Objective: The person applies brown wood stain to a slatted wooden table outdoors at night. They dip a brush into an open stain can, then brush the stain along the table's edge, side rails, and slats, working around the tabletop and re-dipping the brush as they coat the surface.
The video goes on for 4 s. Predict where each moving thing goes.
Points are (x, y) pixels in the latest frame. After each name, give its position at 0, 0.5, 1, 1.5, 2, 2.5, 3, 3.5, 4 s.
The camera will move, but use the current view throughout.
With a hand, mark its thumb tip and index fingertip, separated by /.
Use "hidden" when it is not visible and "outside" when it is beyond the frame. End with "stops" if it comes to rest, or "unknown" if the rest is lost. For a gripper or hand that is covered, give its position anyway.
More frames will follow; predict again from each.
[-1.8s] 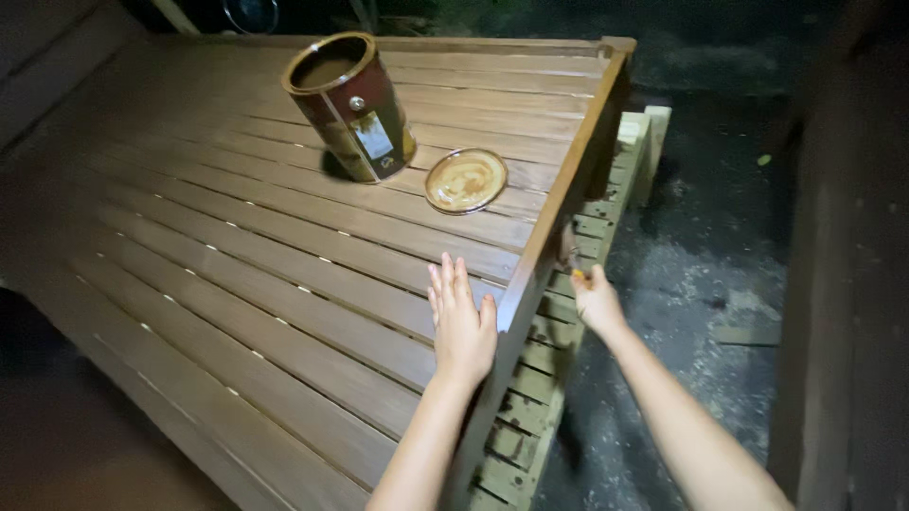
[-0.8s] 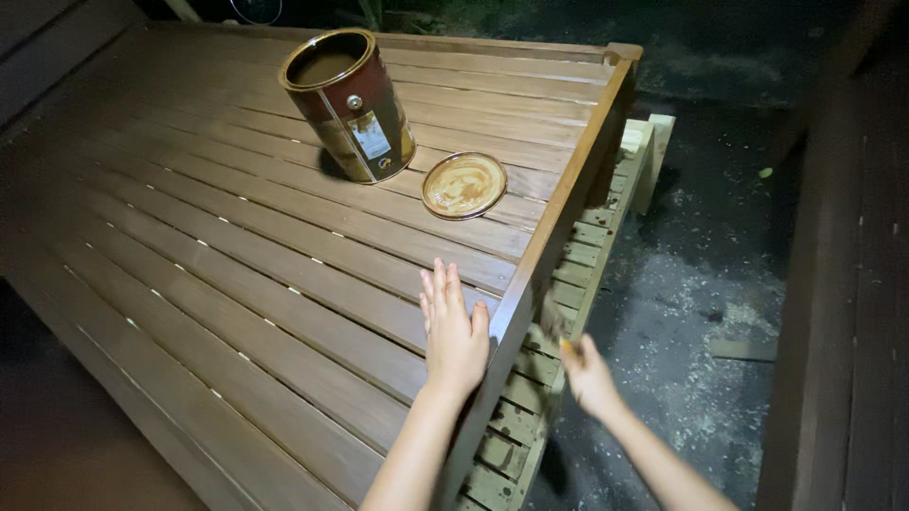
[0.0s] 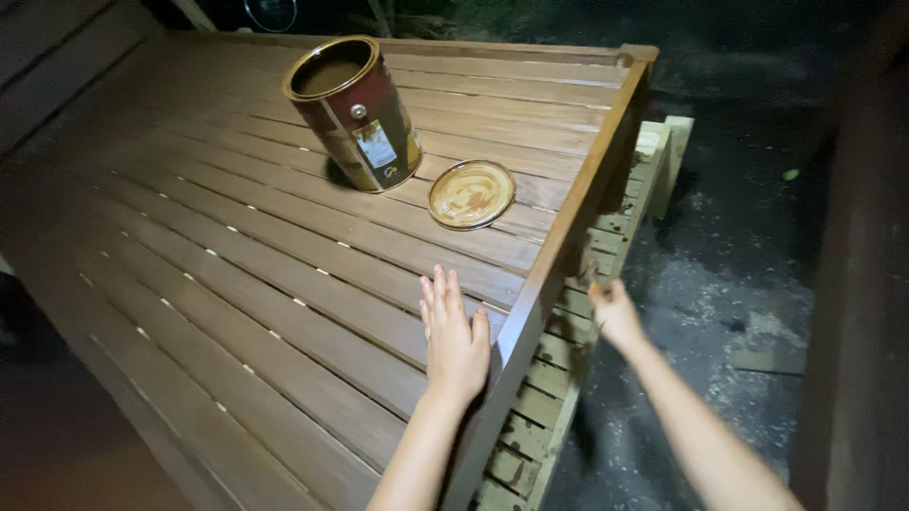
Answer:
paintbrush with yellow handle: (592, 277) (562, 358) (570, 326) (578, 295) (577, 284) (587, 276) (532, 363) (523, 406) (513, 392)
left hand: (481, 311)/(447, 271) (481, 327)/(448, 285) (476, 329)/(444, 287) (479, 327)/(447, 285) (464, 330)/(431, 288) (446, 334)/(409, 293) (385, 339)/(343, 301) (352, 379)/(308, 346) (316, 393)/(271, 366)
right hand: (586, 280)/(601, 285) (557, 375)/(566, 368) (568, 342)/(581, 338) (570, 306)/(585, 307) (574, 307)/(591, 309) (597, 304)/(614, 300) (551, 404)/(549, 377) (554, 449)/(533, 420) (546, 433)/(529, 407)

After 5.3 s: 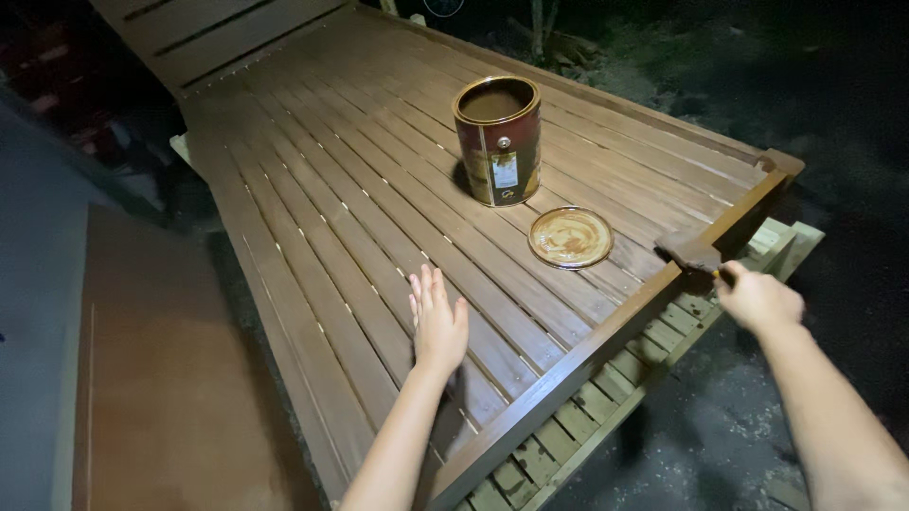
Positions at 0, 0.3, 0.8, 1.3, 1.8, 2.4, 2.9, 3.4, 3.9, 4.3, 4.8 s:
paintbrush with yellow handle: (707, 265) (683, 298) (607, 408) (613, 395) (604, 411) (618, 410) (682, 480) (601, 436) (578, 463) (631, 394) (614, 422)
left hand: (461, 301)/(433, 270) (445, 311)/(418, 279) (439, 359)/(419, 318) (460, 380)/(441, 338) (493, 375)/(476, 329) (489, 377)/(478, 330) (490, 390)/(484, 342) (488, 381)/(479, 334) (510, 389)/(502, 342) stops
right hand: (713, 283)/(721, 271) (685, 323)/(692, 312) (597, 449)/(622, 432) (606, 402)/(618, 400) (598, 433)/(609, 435) (606, 424)/(622, 435) outside/(678, 510) (598, 453)/(597, 463) (579, 490)/(576, 500) (626, 403)/(626, 412) (612, 429)/(615, 442)

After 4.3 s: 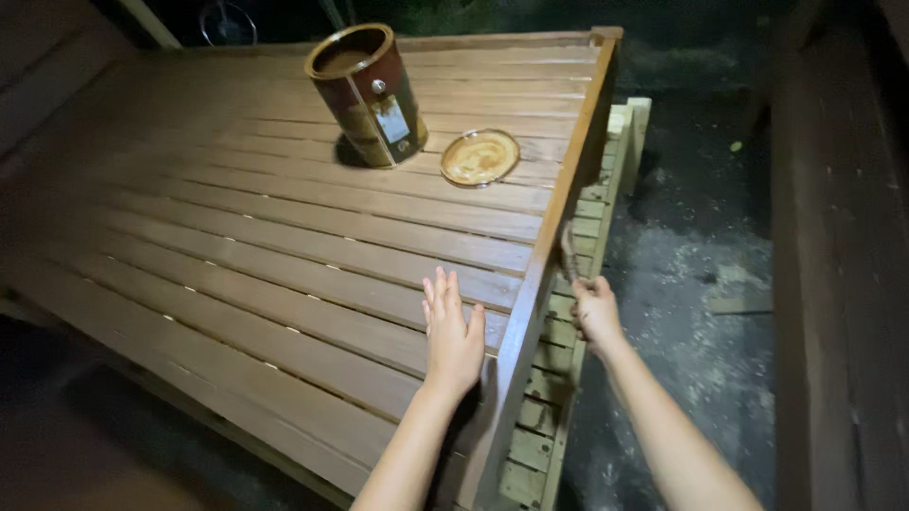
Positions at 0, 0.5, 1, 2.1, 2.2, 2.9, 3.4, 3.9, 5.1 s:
paintbrush with yellow handle: (572, 271) (572, 301) (564, 361) (570, 294) (566, 324) (562, 334) (571, 278) (563, 327) (559, 403)
left hand: (479, 309)/(449, 273) (475, 309)/(445, 272) (488, 307)/(459, 271) (468, 306)/(439, 269) (473, 307)/(445, 271) (484, 311)/(456, 273) (474, 316)/(444, 280) (473, 321)/(443, 285) (474, 334)/(443, 293)
right hand: (573, 280)/(577, 288) (573, 308)/(580, 318) (575, 376)/(576, 386) (565, 299)/(571, 305) (565, 325)/(584, 315) (566, 350)/(572, 353) (569, 286)/(574, 291) (569, 354)/(576, 361) (575, 433)/(580, 443)

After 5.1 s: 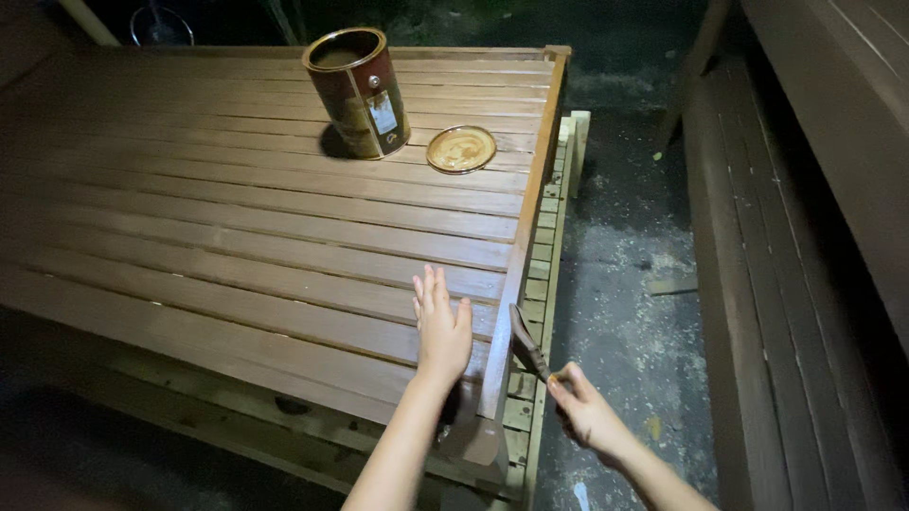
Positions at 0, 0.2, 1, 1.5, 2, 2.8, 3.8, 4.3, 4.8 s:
paintbrush with yellow handle: (537, 363) (539, 305) (538, 289) (532, 355) (529, 376) (527, 343) (520, 321) (519, 371) (523, 350)
right hand: (552, 386)/(556, 396) (543, 314)/(549, 321) (537, 299)/(541, 306) (537, 370)/(539, 374) (539, 384)/(543, 388) (539, 380)/(547, 370) (518, 338)/(528, 343) (517, 381)/(525, 391) (522, 362)/(532, 367)

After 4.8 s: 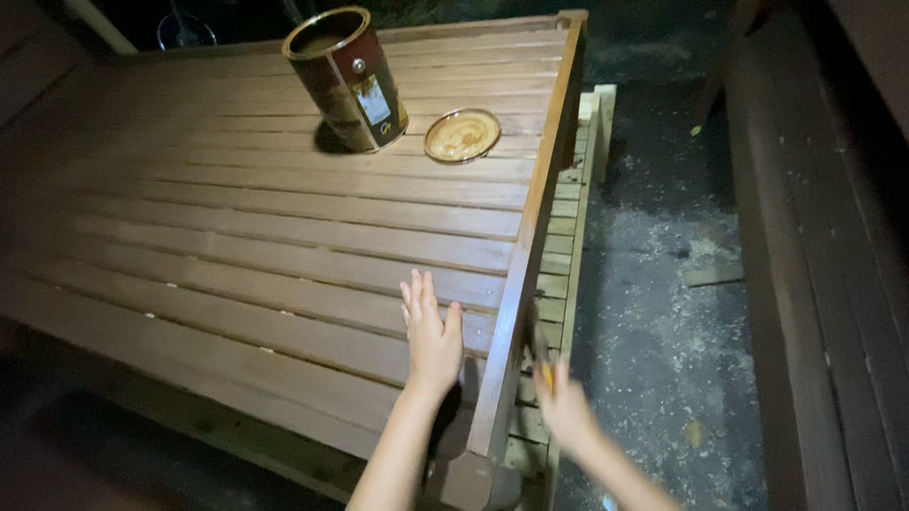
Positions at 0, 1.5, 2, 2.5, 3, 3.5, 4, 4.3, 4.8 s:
paintbrush with yellow handle: (541, 355) (546, 334) (550, 285) (523, 265) (542, 169) (543, 136) (513, 205) (562, 87) (544, 32)
left hand: (455, 306)/(425, 272) (448, 288)/(416, 257) (403, 271)/(366, 248) (371, 247)/(330, 233) (361, 255)/(321, 242) (365, 243)/(325, 241) (361, 203)/(322, 198) (373, 196)/(337, 191) (399, 156)/(366, 156)
right hand: (540, 368)/(552, 373) (552, 356)/(566, 362) (591, 310)/(576, 298) (560, 288)/(549, 278) (563, 187)/(562, 181) (565, 140)/(557, 135) (539, 201)/(529, 198) (582, 94)/(571, 81) (564, 23)/(554, 26)

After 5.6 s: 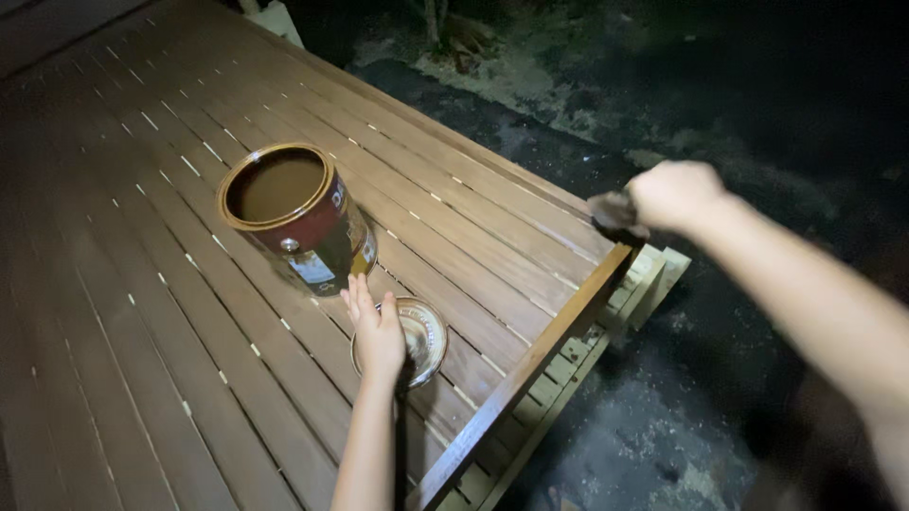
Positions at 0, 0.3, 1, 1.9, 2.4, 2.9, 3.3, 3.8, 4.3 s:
paintbrush with yellow handle: (622, 212) (621, 182) (426, 106) (301, 136) (327, 157) (566, 139) (631, 213) (622, 230) (652, 201)
left hand: (390, 296)/(361, 275) (391, 300)/(363, 281) (325, 265)/(283, 249) (217, 329)/(167, 318) (241, 323)/(195, 304) (286, 302)/(244, 278) (359, 285)/(326, 259) (360, 291)/(329, 266) (366, 287)/(336, 262)
right hand: (648, 211)/(653, 211) (625, 184)/(648, 174) (464, 99)/(467, 91) (288, 98)/(302, 103) (328, 119)/(339, 136) (625, 117)/(624, 122) (651, 201)/(653, 196) (630, 239)/(634, 231) (675, 201)/(685, 187)

